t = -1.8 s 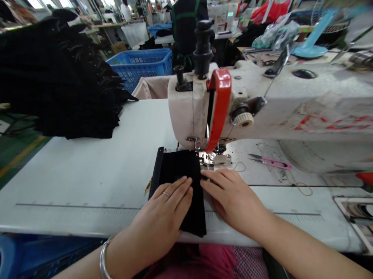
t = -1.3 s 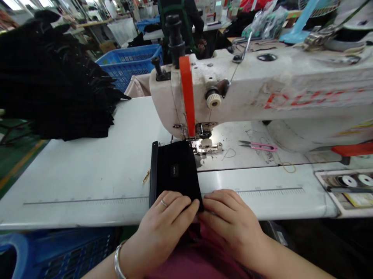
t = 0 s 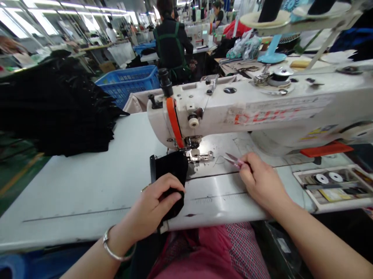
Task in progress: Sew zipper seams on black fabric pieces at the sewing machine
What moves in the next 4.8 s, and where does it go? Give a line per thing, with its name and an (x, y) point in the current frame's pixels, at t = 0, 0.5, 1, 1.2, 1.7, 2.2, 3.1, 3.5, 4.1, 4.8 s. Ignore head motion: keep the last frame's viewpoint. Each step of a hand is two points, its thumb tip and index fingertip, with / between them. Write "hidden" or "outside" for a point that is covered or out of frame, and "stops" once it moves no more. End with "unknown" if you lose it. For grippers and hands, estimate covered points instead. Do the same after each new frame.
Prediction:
pink thread snips: (239, 163) (200, 202) (200, 202) (200, 201) (200, 201) (200, 200) (229, 179) (233, 170) stops
left hand: (178, 193)/(184, 194) (178, 192)/(184, 195) (179, 193)/(185, 194) (179, 192)/(185, 193) (180, 192)/(185, 193) (180, 191)/(185, 192) (189, 203)/(198, 184) (182, 209)/(190, 206) (185, 214)/(195, 210) (187, 219)/(195, 214)
right hand: (239, 167)/(238, 168) (198, 204)/(204, 216) (199, 205)/(207, 217) (199, 203)/(207, 216) (200, 203)/(207, 215) (201, 202)/(207, 213) (226, 184)/(230, 188) (202, 222)/(194, 215) (203, 225)/(197, 223) (202, 226)/(197, 221)

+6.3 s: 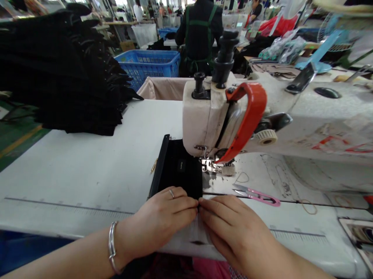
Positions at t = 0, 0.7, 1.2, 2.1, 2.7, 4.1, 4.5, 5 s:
black fabric zipper pouch: (178, 170) (177, 154) (176, 143) (173, 138) (170, 200) (169, 186) (169, 178) (168, 165)
left hand: (190, 218)/(201, 216) (194, 186)/(200, 188) (196, 170)/(200, 172) (193, 161)/(197, 166) (189, 183)/(199, 174) (200, 210)/(206, 192) (199, 207)/(206, 191) (198, 188)/(205, 176)
right hand: (210, 227)/(199, 216) (207, 198)/(197, 187) (208, 184)/(201, 171) (206, 183)/(200, 171) (212, 186)/(200, 176) (215, 191)/(203, 186) (214, 191)/(201, 182) (213, 185)/(204, 180)

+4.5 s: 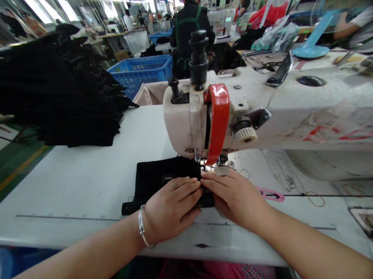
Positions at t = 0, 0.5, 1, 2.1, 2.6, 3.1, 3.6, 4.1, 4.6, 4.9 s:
black fabric zipper pouch: (168, 182) (167, 169) (167, 152) (168, 163) (167, 163) (167, 165) (167, 163) (165, 163) (165, 157) (166, 156)
left hand: (201, 209)/(206, 193) (198, 190)/(204, 177) (189, 180)/(194, 171) (196, 182)/(198, 181) (197, 179)/(199, 174) (197, 183)/(201, 182) (194, 182)/(200, 183) (193, 180)/(200, 183) (192, 173)/(200, 177) (193, 173)/(201, 176)
right hand: (215, 191)/(201, 184) (214, 186)/(204, 181) (218, 176)/(215, 172) (207, 185)/(203, 181) (206, 180)/(203, 177) (206, 182)/(207, 184) (207, 185)/(204, 184) (207, 184)/(203, 184) (208, 177)/(203, 175) (206, 177)/(202, 176)

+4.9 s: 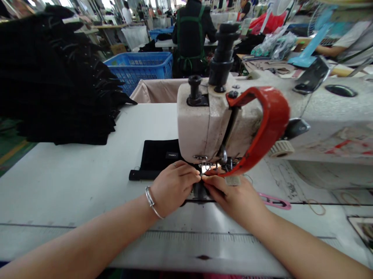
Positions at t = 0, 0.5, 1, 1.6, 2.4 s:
black fabric zipper pouch: (167, 159) (167, 156) (167, 155) (166, 156) (158, 157)
left hand: (195, 178)/(203, 181) (195, 173)/(201, 177) (194, 171)/(201, 174) (194, 170)/(201, 172) (190, 168)/(198, 168)
right hand: (209, 183)/(205, 181) (211, 179)/(204, 176) (210, 177)/(203, 172) (210, 178)/(204, 173) (208, 178)/(200, 176)

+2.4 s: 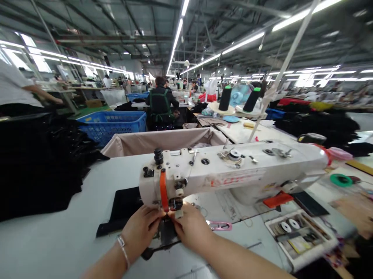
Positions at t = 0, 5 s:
left hand: (159, 214)/(167, 212) (32, 148)/(23, 140)

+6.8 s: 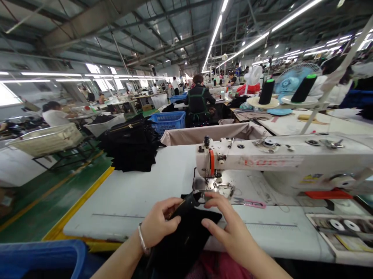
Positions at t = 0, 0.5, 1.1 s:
black fabric zipper pouch: (184, 231) (197, 242) (204, 246)
left hand: (179, 220)/(187, 209) (192, 225)/(192, 211) (193, 220)/(193, 215)
right hand: (206, 221)/(206, 213) (206, 226)/(213, 230) (209, 227)/(217, 231)

